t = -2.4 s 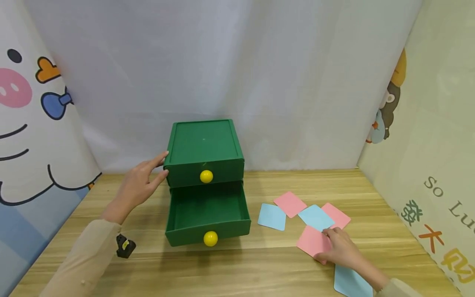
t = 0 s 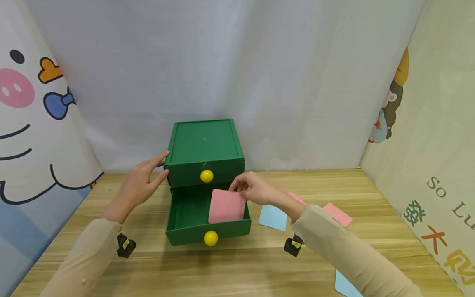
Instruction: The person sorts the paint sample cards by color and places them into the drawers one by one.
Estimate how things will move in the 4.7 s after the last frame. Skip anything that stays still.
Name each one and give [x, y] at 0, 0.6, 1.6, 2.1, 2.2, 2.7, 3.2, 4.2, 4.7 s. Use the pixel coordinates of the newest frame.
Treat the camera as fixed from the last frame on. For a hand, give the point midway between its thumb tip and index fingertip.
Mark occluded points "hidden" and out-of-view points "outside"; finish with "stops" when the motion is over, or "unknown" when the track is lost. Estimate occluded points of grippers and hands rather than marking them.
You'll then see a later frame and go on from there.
pink paint sample card: [338, 215] [338, 215] [338, 215] [338, 215] [338, 215] [336, 216] [339, 217] [319, 186] [279, 177]
right hand: [235, 190] [231, 197] [288, 188] [331, 211] [331, 215] [330, 217] [341, 209] [322, 175] [285, 165]

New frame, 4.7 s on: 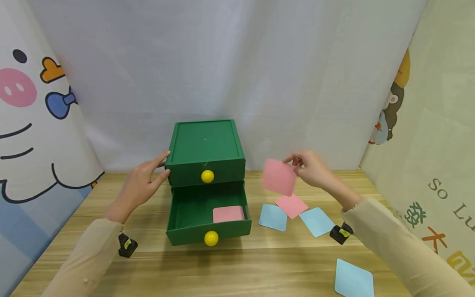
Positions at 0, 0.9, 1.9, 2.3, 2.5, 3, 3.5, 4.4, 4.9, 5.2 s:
pink paint sample card: [280, 177] [214, 206] [205, 217] stops
pink paint sample card: [292, 205] [292, 205] [292, 205] [292, 205] [292, 205] [292, 205] [289, 203] [297, 204] [282, 189] [259, 186]
right hand: [286, 166] [222, 188] [213, 203] [215, 199] [228, 191] [285, 192] [287, 204] [299, 191] [285, 176] [264, 171]

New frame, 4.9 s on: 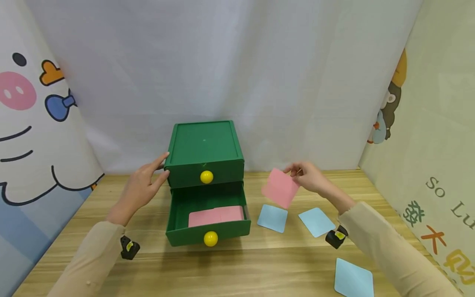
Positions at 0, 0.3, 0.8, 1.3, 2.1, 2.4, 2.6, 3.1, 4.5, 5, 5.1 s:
pink paint sample card: [281, 188] [258, 185] [216, 200] [195, 213] [194, 219] stops
green drawer with yellow knob: [208, 217] [208, 217] [208, 217] [208, 217] [208, 217] [208, 217] [208, 217] [208, 217] [209, 209] [208, 203] [208, 201]
right hand: [284, 175] [263, 171] [224, 182] [205, 195] [201, 200] [205, 196] [209, 194] [213, 227] [211, 225] [209, 213] [209, 211]

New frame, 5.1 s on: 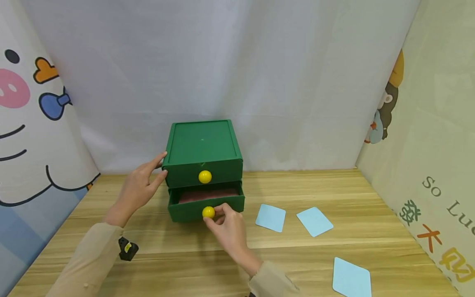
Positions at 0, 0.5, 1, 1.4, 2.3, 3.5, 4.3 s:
green drawer with yellow knob: hidden [207, 214] [207, 214] [207, 214] [208, 211] [209, 226] [209, 234]
right hand: [207, 211] [207, 201] [207, 196] [208, 197] [209, 211] [210, 237] [211, 252]

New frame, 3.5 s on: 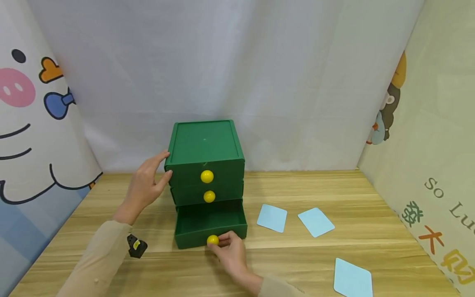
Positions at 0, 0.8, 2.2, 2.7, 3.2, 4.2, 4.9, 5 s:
light blue paint sample card: [272, 218] [272, 218] [272, 218] [272, 218] [274, 216] [235, 216] [230, 231] [230, 231]
right hand: [211, 236] [212, 251] [271, 211] [271, 212] [278, 202] [241, 199] [234, 213] [235, 214]

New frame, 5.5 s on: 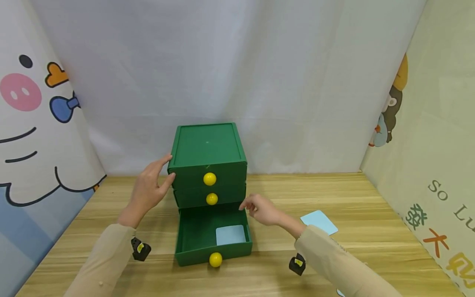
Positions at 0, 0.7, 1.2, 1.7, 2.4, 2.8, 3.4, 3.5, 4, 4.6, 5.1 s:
light blue paint sample card: [320, 222] [320, 222] [320, 222] [318, 224] [309, 231] [300, 223] [259, 208] [251, 210] [221, 227] [214, 235] [213, 238]
right hand: [244, 207] [289, 200] [309, 211] [309, 218] [303, 212] [294, 202] [257, 189] [249, 190] [221, 208] [217, 215] [219, 215]

